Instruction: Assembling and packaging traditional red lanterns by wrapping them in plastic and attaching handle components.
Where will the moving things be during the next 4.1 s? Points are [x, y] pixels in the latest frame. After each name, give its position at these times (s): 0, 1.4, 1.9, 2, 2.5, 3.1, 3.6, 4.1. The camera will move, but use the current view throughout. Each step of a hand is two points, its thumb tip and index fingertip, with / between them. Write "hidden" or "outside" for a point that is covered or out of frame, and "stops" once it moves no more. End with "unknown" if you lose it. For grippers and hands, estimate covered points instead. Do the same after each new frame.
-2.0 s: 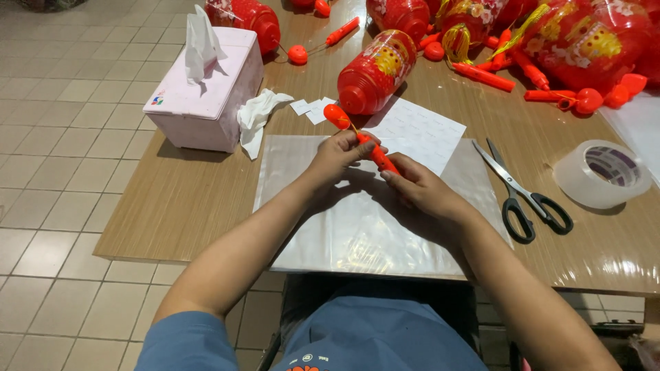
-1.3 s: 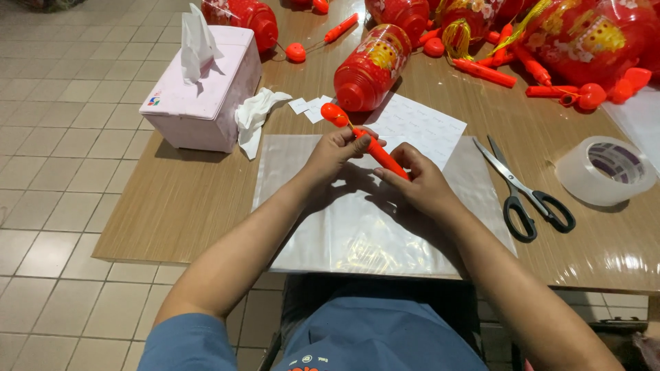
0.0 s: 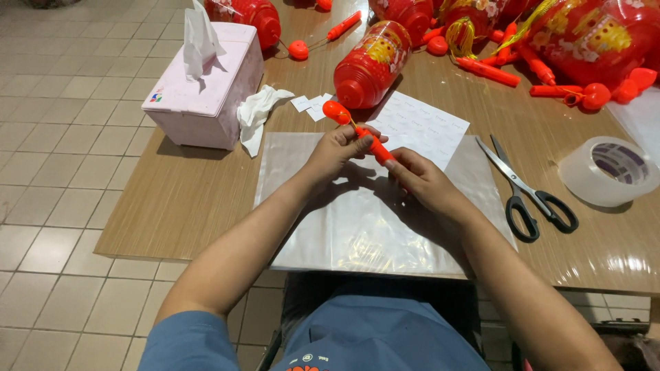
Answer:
red lantern handle tube: [384, 156] [398, 149] [403, 150] [397, 150] [408, 144] [397, 145] [411, 137] [413, 148]
red handle cap: [362, 133] [346, 130] [372, 166] stops
red plastic lantern: [372, 64] [361, 56] [355, 56] stops
blue and white AA battery: hidden hidden hidden hidden [367, 156] [375, 167] [374, 167] [355, 149]
blue and white AA battery: hidden hidden hidden hidden hidden hidden [372, 156] [358, 136]
left hand: [374, 136]/[378, 134] [357, 117]/[354, 131] [347, 109]/[364, 135] [342, 110]/[376, 134] [346, 117]/[391, 146] [355, 124]/[395, 154] [366, 126]/[395, 154] [361, 131]/[374, 136]
right hand: [387, 165]/[382, 164] [390, 165]/[397, 148] [401, 160]/[403, 143] [402, 158]/[401, 144] [409, 154]/[408, 139] [401, 156]/[393, 143] [417, 146]/[404, 134] [419, 163]/[416, 142]

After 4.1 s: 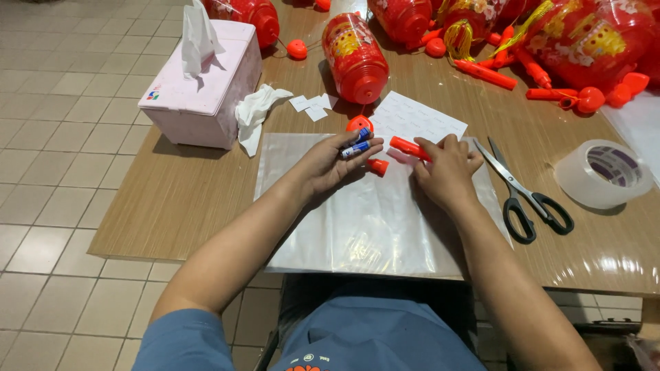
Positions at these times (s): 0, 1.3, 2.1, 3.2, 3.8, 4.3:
blue and white AA battery: [356, 149] [377, 176] [379, 173] [384, 161] [545, 106] [519, 121]
blue and white AA battery: [359, 136] [494, 95] [506, 115] stops
left hand: [361, 131]/[375, 136] [383, 170]/[385, 160] [382, 173]/[380, 169] [390, 165]/[386, 153] [384, 172]/[387, 165] [379, 175]/[383, 169]
right hand: [418, 164]/[416, 143] [486, 103]/[494, 91] [495, 124]/[511, 113] [388, 180]/[381, 151] [542, 104]/[554, 101] [512, 123]/[523, 118]

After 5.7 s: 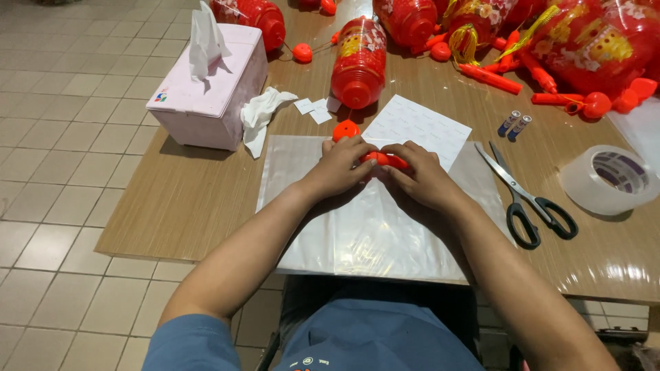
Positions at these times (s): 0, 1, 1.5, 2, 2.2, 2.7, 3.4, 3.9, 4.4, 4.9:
red lantern handle tube: [400, 163] [396, 167] [395, 163] [399, 165] [401, 162] [393, 164] [408, 161] [409, 157] [406, 151] [409, 149]
right hand: [385, 168]/[380, 150] [382, 172]/[380, 155] [398, 173]/[389, 154] [397, 177]/[394, 156] [396, 172]/[393, 161] [392, 169]/[390, 168] [393, 170]/[393, 164] [405, 164]/[407, 155] [402, 159]/[407, 157] [405, 159]/[409, 146]

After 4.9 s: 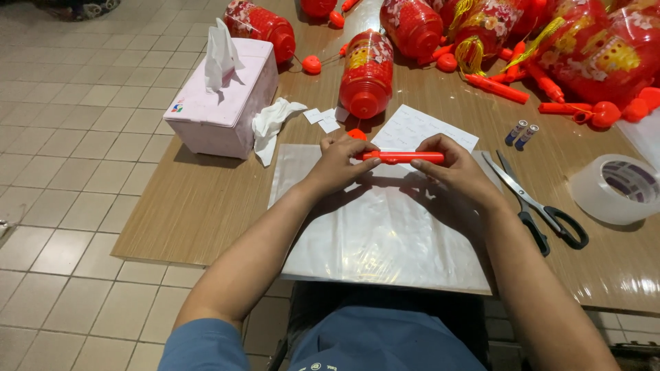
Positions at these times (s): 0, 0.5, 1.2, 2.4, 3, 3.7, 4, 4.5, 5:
red lantern handle tube: [415, 158] [413, 160] [411, 165] [413, 170] [404, 182] [404, 181] [421, 166] [417, 171] [419, 172]
red handle cap: [371, 156] [370, 156] [372, 157] [375, 161] [370, 172] [377, 171] [401, 154] stops
crumpled white tissue: [270, 125] [270, 125] [270, 125] [270, 125] [270, 125] [270, 125] [270, 125] [286, 106] [280, 105]
left hand: [381, 161]/[378, 152] [378, 159]/[377, 154] [378, 161]/[377, 155] [384, 163]/[382, 154] [383, 174]/[382, 164] [381, 167]/[382, 158] [345, 133]/[345, 128] [293, 129]/[291, 117] [274, 130]/[279, 122]
right hand: [411, 167]/[415, 154] [413, 164]/[416, 158] [410, 170]/[408, 164] [406, 177]/[404, 173] [400, 194]/[408, 181] [405, 191]/[405, 185] [418, 178]/[422, 175] [418, 180]/[419, 164] [412, 181]/[415, 169]

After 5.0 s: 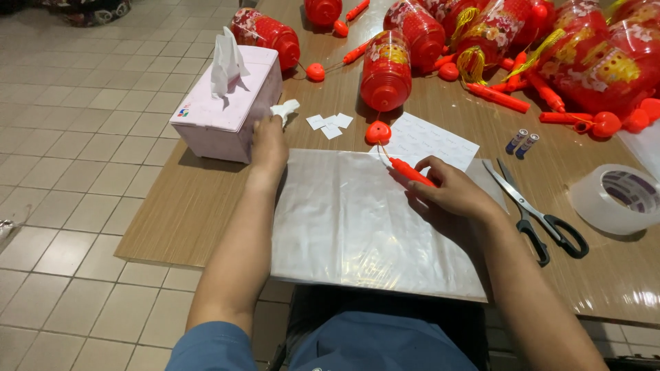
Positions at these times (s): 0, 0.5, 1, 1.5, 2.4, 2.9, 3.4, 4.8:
red lantern handle tube: [418, 178] [415, 187] [419, 149] [400, 174] [407, 187] [395, 179] [404, 185] [400, 160]
red handle cap: [397, 165] [408, 141] [422, 114] [400, 128] hidden hidden [383, 156] [429, 137]
crumpled white tissue: [283, 111] [428, 145] [443, 172] [410, 145] [394, 147] [367, 164] [391, 139] [392, 185]
left hand: [276, 135]/[281, 127] [409, 180]/[417, 153] [425, 213]/[430, 191] [401, 179]/[404, 158] [389, 164]/[396, 151] [375, 148]/[365, 161] [379, 144]/[381, 143] [396, 167]/[392, 170]
right hand: [410, 188]/[414, 175] [416, 156]/[394, 165] [458, 125]/[421, 135] [432, 134]/[397, 140] [392, 160]/[387, 157] [380, 177]/[380, 163] [396, 159]/[384, 159] [412, 143]/[401, 156]

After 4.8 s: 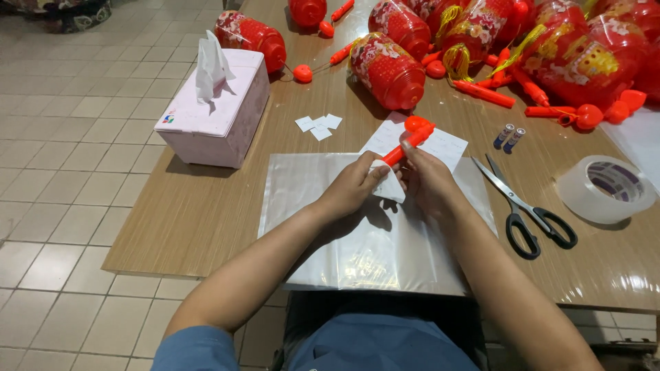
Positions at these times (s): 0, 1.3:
red lantern handle tube: [393, 158] [386, 212]
red handle cap: [421, 134] [368, 169]
red plastic lantern: [386, 71] [373, 79]
crumpled white tissue: [387, 183] [335, 132]
left hand: [389, 166]/[385, 169] [324, 119]/[332, 127]
right hand: [405, 141]/[394, 154] [376, 197]/[380, 208]

